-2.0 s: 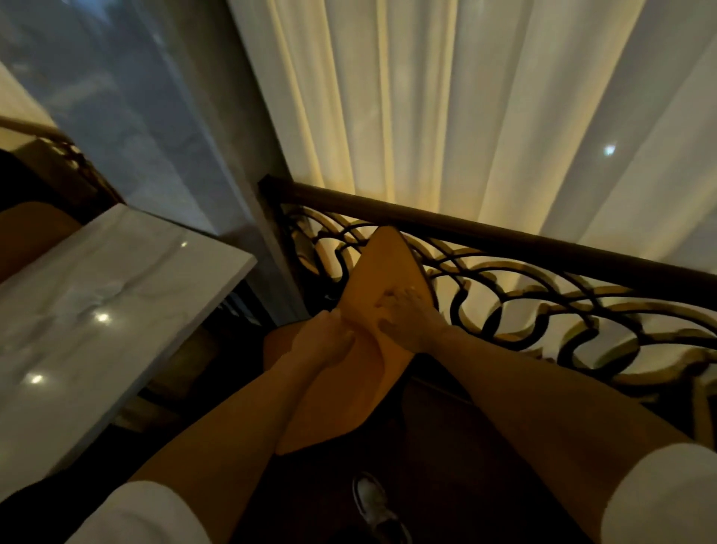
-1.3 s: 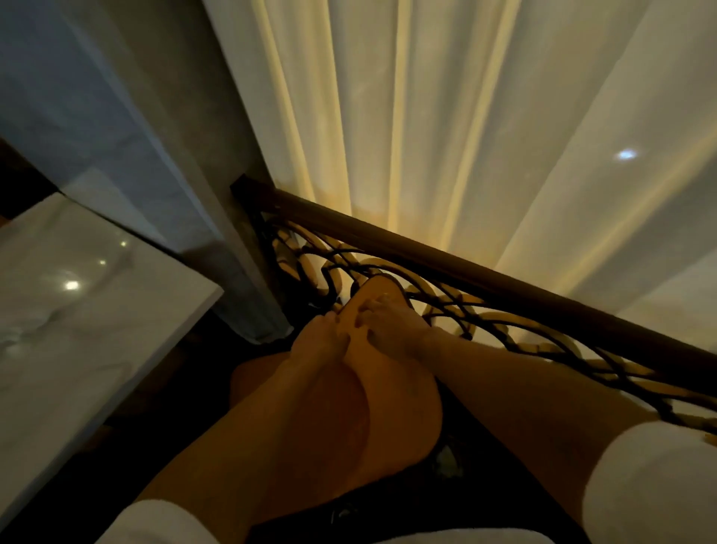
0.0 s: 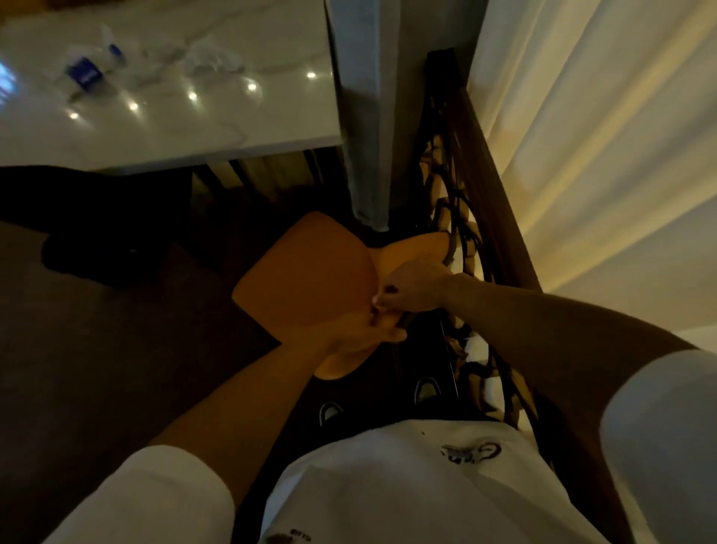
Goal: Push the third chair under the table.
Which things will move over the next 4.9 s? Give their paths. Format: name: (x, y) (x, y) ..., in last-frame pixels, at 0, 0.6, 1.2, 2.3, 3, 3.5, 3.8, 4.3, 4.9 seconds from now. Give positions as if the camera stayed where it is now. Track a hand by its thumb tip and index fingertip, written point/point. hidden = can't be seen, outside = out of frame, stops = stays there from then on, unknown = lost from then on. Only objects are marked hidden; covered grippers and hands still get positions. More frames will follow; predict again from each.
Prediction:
orange chair: (342, 292) (340, 286) (362, 294) (265, 257) (216, 225) (189, 208) (165, 213) (153, 210) (174, 170)
left hand: (407, 334)/(391, 304) (390, 352)/(376, 325) (388, 349)/(370, 332) (263, 327)/(266, 297) (201, 283)/(214, 259) (173, 265)/(187, 243) (165, 265)/(172, 245) (152, 253)/(170, 238) (163, 192)/(176, 178)
right hand: (373, 299)/(397, 303) (401, 272)/(422, 288) (429, 309)/(393, 282) (319, 288)/(305, 283) (254, 263)/(247, 245) (221, 256)/(214, 227) (208, 256)/(205, 228) (196, 248)/(198, 234) (197, 186)/(199, 167)

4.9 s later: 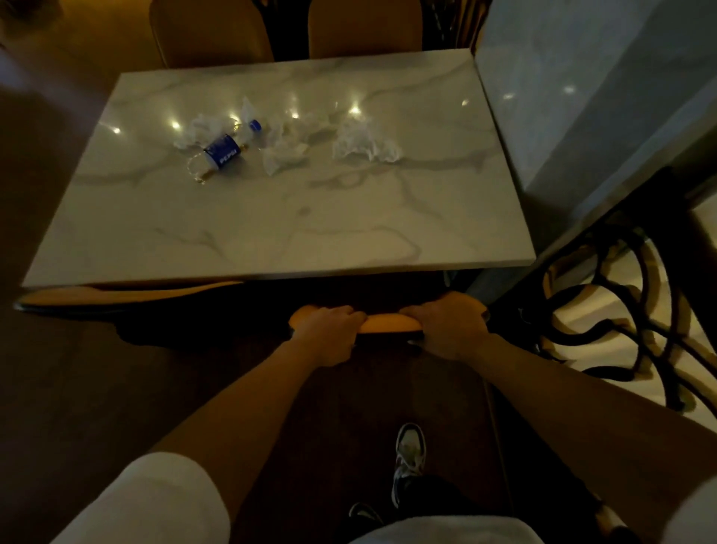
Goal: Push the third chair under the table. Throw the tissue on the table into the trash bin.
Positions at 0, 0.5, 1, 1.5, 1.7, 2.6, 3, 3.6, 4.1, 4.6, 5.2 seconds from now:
orange chair: (388, 322) (383, 300) (378, 285) (377, 283) (378, 284) (348, 265) stops
left hand: (356, 337)/(366, 314) (350, 312)/(360, 292) (343, 300)/(354, 281) (341, 298)/(353, 278) (348, 304)/(353, 277) (99, 361)/(79, 330) outside outside outside outside (69, 101)/(87, 104)
right hand: (405, 336)/(399, 306) (402, 313)/(395, 285) (397, 300)/(390, 270) (397, 297)/(390, 268) (395, 306)/(391, 269) (126, 342)/(153, 314) outside outside outside/(2, 200) (10, 151)/(40, 165) (80, 137)/(103, 148)

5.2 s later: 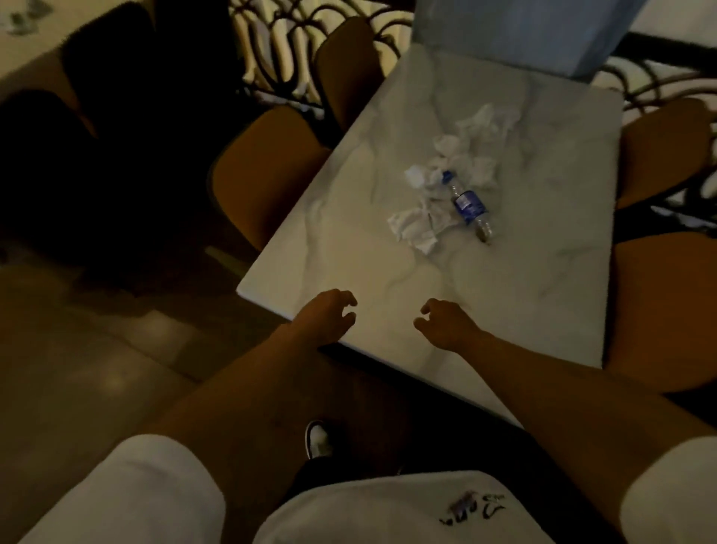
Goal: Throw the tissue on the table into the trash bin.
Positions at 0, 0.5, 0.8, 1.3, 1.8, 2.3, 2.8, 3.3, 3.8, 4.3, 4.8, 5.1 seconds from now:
crumpled white tissues: (450, 177) (450, 177) (450, 177) (450, 177) (447, 178) (459, 175) (452, 174) (463, 166) (463, 179) (455, 160) (445, 160) (472, 146)
left hand: (354, 312)/(353, 301) (375, 262)/(378, 258) (388, 238)/(389, 237) (422, 233)/(422, 219) (389, 202)/(389, 203) (405, 194)/(406, 193) (387, 195)/(389, 197) (441, 158)/(440, 155) (446, 168)/(457, 162) (421, 146)/(424, 146) (420, 137)/(425, 135) (442, 131)/(462, 113)
right hand: (415, 319)/(425, 310) (432, 287)/(443, 281) (431, 254)/(439, 250) (440, 225)/(439, 217) (428, 224)/(426, 221) (429, 198)/(439, 185) (413, 198)/(414, 199) (479, 165)/(493, 153) (480, 190)/(485, 189) (463, 158)/(472, 157) (450, 155)/(458, 153) (483, 136)/(503, 118)

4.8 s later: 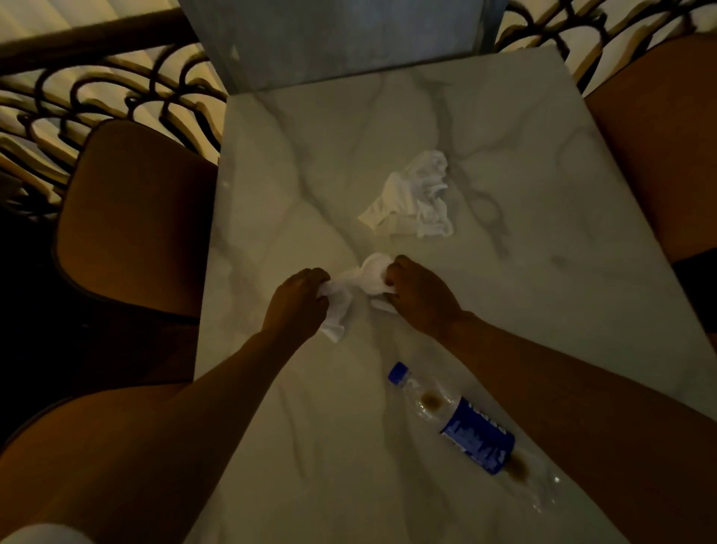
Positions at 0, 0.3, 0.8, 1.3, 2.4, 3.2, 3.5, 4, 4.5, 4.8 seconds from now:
crumpled white tissues: (370, 267) (396, 222) (421, 224) (435, 227) (453, 286) outside outside outside outside outside
left hand: (319, 295)/(326, 281) (347, 261)/(362, 217) (389, 244)/(413, 208) (402, 236)/(436, 187) (402, 271)/(403, 272) outside outside outside outside outside
right hand: (382, 299)/(392, 287) (418, 246)/(433, 202) (439, 264)/(457, 254) (466, 266)/(484, 254) (502, 289)/(517, 270) outside outside outside outside outside

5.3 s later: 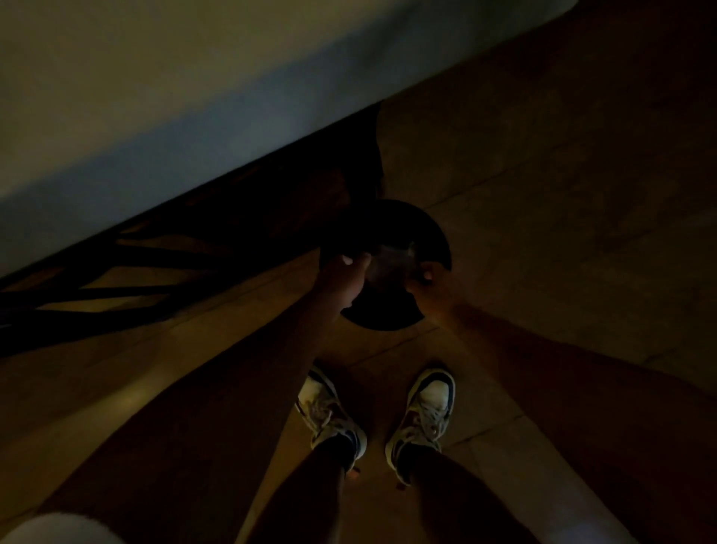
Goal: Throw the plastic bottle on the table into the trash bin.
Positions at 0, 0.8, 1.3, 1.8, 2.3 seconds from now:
left hand: (366, 252)/(355, 259) (3, 444)/(48, 421) unknown
right hand: (406, 282)/(414, 275) (131, 421)/(184, 342) unknown

